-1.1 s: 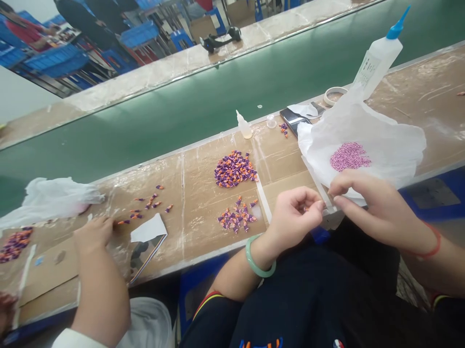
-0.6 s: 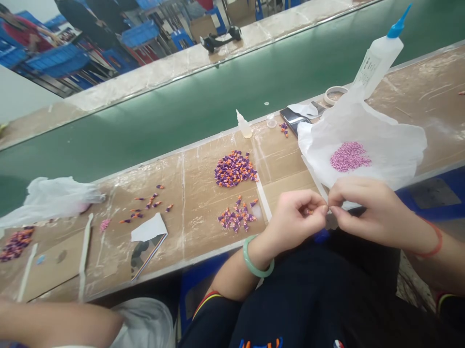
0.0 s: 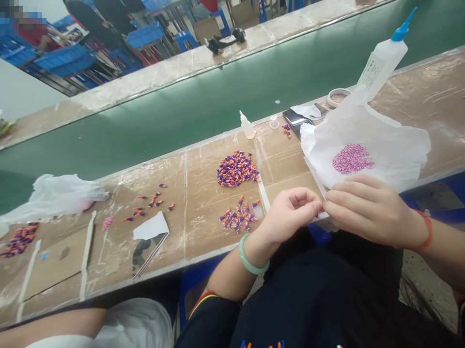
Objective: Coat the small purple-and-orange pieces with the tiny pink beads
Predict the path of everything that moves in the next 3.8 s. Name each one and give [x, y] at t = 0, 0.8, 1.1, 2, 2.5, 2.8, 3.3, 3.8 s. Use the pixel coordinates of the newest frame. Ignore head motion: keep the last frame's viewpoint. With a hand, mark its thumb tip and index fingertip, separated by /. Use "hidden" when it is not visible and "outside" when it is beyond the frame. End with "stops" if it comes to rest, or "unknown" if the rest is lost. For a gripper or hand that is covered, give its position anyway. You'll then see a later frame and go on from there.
small purple-and-orange piece: hidden [315, 209] [277, 205] [264, 221] [266, 219] [280, 218] [289, 217] [289, 218]
left hand: [333, 206]/[317, 213] [314, 207]/[313, 215] [281, 203]/[276, 204] [268, 226]/[266, 224] [268, 227]/[264, 220] [282, 229]/[280, 222] [289, 227]/[286, 220] [290, 226]/[287, 220]
right hand: [332, 209]/[329, 219] [323, 208]/[327, 217] [313, 203]/[320, 210] [293, 198]/[302, 200] [282, 212]/[292, 220] [293, 215]/[301, 225] [300, 216]/[304, 229] [300, 219]/[303, 232]

